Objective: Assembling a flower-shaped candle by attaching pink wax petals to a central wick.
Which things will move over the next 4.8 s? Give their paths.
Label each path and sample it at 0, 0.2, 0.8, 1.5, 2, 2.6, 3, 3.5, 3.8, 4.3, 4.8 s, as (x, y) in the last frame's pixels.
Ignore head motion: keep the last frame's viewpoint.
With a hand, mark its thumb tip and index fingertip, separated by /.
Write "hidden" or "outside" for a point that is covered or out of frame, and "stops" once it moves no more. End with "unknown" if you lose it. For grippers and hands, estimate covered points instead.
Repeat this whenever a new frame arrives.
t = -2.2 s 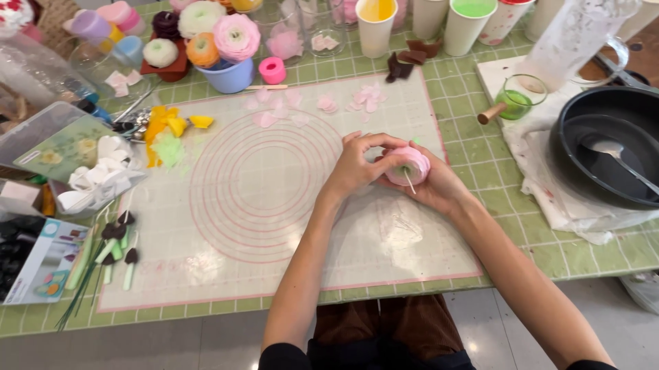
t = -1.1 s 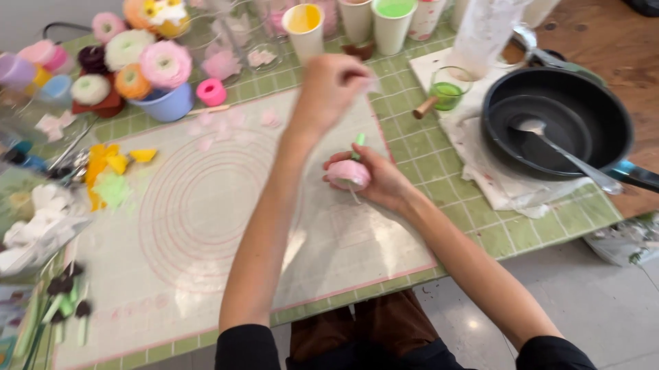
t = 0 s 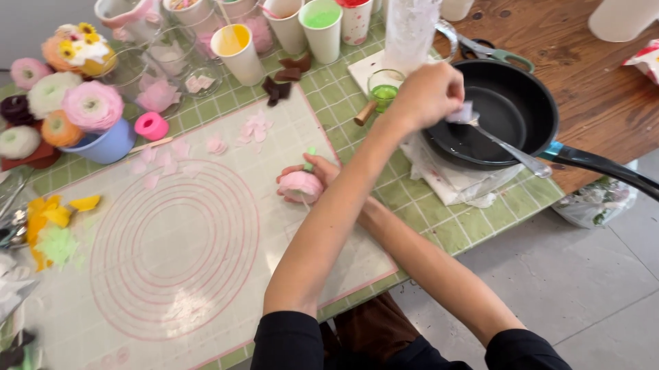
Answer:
pink flower candle with wick and green stem: (300, 187) (311, 185) (309, 182) (310, 181) (308, 179) (307, 162) stops
thin pink wax petal: (460, 112) (394, 84) hidden hidden hidden hidden hidden hidden hidden hidden hidden
left hand: (448, 108)/(450, 106) (392, 78)/(393, 74) (299, 171)/(300, 167) (293, 176)/(301, 172) (293, 179)/(296, 177) (315, 159)/(307, 158) (313, 159)/(305, 156) (308, 162)/(297, 132) (314, 169)/(303, 134) (315, 172)/(308, 143) (314, 172)/(305, 138)
right hand: (307, 155)/(283, 172) (313, 151)/(289, 159) (312, 148)/(289, 161) (310, 154)/(294, 161) (314, 145)/(298, 155) (326, 138)/(304, 140) (323, 140)/(303, 142) (322, 145)/(306, 139) (323, 145)/(304, 139) (325, 143)/(311, 144) (325, 140)/(299, 145)

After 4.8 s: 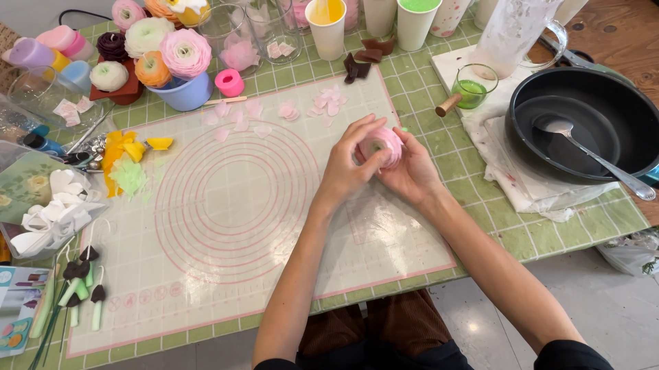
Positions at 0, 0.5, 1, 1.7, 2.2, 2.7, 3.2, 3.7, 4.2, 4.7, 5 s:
pink flower candle with wick and green stem: (381, 148) (381, 157) (379, 160) (383, 157) (381, 159) (381, 161) (378, 161) (382, 165) (371, 163) stops
thin pink wax petal: hidden hidden hidden hidden hidden hidden (271, 103) (487, 89) (515, 110) (541, 131) (556, 142)
left hand: (388, 156)/(386, 121) (375, 141)/(382, 135) (371, 140)/(377, 138) (330, 118)/(338, 111) (230, 116)/(229, 115) (266, 116)/(250, 111) (275, 93)/(272, 89) (487, 81)/(482, 72) (552, 132)/(558, 132) (548, 127)/(550, 127) (563, 126)/(563, 127)
right hand: (399, 128)/(370, 128) (386, 135)/(363, 138) (385, 135)/(359, 139) (387, 133)/(359, 143) (385, 135)/(356, 143) (388, 136)/(361, 143) (383, 136)/(360, 143) (381, 139)/(356, 145) (385, 138)/(357, 143) (376, 141)/(350, 157) (382, 139)/(360, 148)

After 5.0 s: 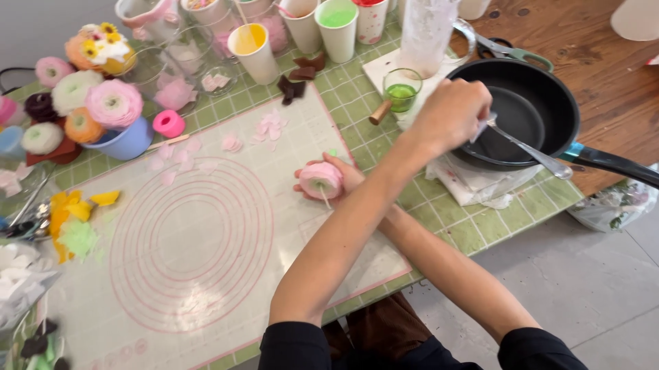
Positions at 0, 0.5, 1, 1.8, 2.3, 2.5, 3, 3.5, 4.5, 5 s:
thin pink wax petal: (479, 129) (337, 121) (322, 171) hidden hidden hidden hidden hidden hidden hidden
left hand: (482, 114)/(482, 115) (333, 115)/(335, 110) (312, 171)/(316, 162) (313, 175)/(318, 169) (304, 170)/(309, 160) (322, 170)/(320, 161) (324, 170)/(318, 155) (324, 167)/(307, 135) (316, 164)/(303, 133) (322, 170)/(304, 132)
right hand: (328, 152)/(308, 165) (336, 143)/(306, 163) (335, 145)/(311, 157) (330, 154)/(312, 163) (346, 140)/(321, 146) (343, 144)/(322, 141) (337, 152)/(326, 135) (338, 154)/(328, 132) stops

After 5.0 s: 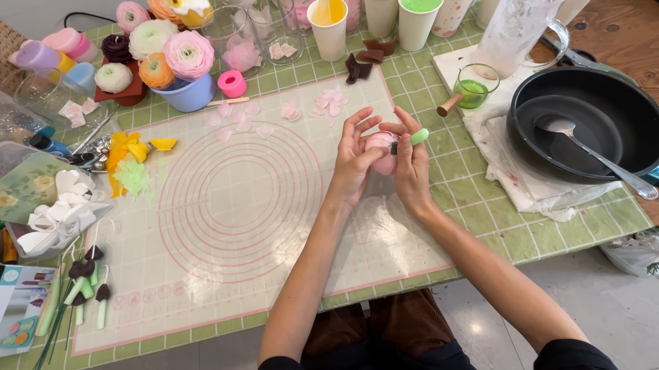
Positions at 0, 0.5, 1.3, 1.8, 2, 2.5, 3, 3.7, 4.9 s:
pink flower candle with wick and green stem: (382, 152) (382, 152) (394, 152) (390, 152) (384, 150) (383, 158) (384, 157) (386, 161) (389, 165)
thin pink wax petal: (224, 135) (224, 135) (224, 135) (224, 135) (224, 135) (224, 135) hidden hidden (496, 89)
left hand: (383, 150)/(370, 109) (386, 149)/(372, 107) (384, 135)/(386, 120) (378, 136)/(384, 128) (374, 133)/(379, 127) (374, 133)/(378, 134) (244, 100)/(245, 96) (206, 125)/(209, 118) (475, 88)/(490, 69)
right hand: (407, 134)/(398, 109) (408, 134)/(398, 108) (404, 126)/(365, 130) (402, 121)/(368, 129) (400, 120)/(357, 138) (395, 125)/(358, 140) (390, 140)/(364, 142) (389, 139)/(367, 147) (386, 137)/(365, 143)

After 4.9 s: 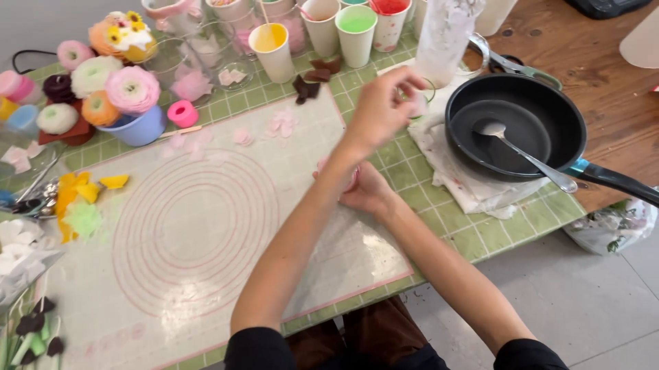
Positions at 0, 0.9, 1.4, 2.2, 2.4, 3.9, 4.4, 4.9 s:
pink flower candle with wick and green stem: (350, 179) (342, 171) (341, 172) (341, 168) (339, 167) (347, 165) stops
thin pink wax petal: (417, 106) hidden hidden (309, 147) (306, 153) (291, 145) hidden hidden
left hand: (413, 103)/(422, 85) (483, 135)/(498, 124) (487, 129)/(497, 117) (327, 136)/(328, 118) (328, 146)/(334, 134) (309, 137)/(324, 120) (341, 129)/(345, 125) (353, 140)/(352, 136)
right hand: (344, 152)/(325, 160) (349, 154)/(331, 157) (349, 153)/(326, 158) (348, 141)/(321, 145) (348, 144)/(327, 143) (351, 141)/(331, 145) (354, 138)/(329, 135) (353, 139)/(332, 135)

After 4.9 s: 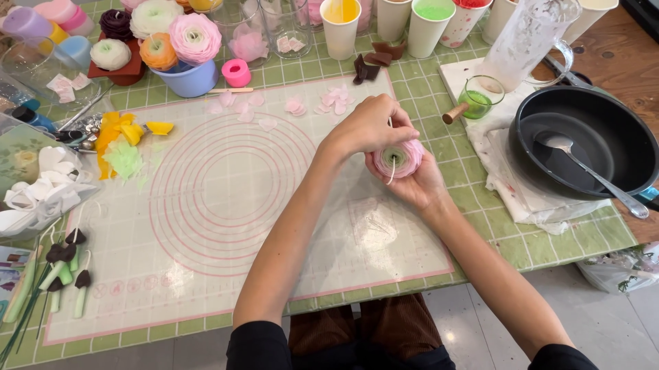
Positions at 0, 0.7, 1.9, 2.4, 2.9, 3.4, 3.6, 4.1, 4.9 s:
pink flower candle with wick and green stem: (397, 157) (392, 153) (380, 152) (384, 153) (404, 152) (394, 160) (390, 164) (385, 169) (387, 163)
left hand: (413, 137)/(410, 133) (385, 137)/(396, 130) (384, 150)/(384, 131) (384, 141)/(377, 123) (409, 179)/(406, 118) (403, 173)/(405, 128) (373, 140)/(378, 137) (375, 149)/(377, 149) (232, 103)/(231, 97)
right hand: (406, 136)/(384, 127) (416, 131)/(393, 128) (399, 137)/(390, 130) (408, 132)/(394, 133) (409, 134)/(385, 129) (406, 129)/(372, 140) (397, 133)/(364, 148) (392, 136)/(360, 152) (392, 137)/(365, 145)

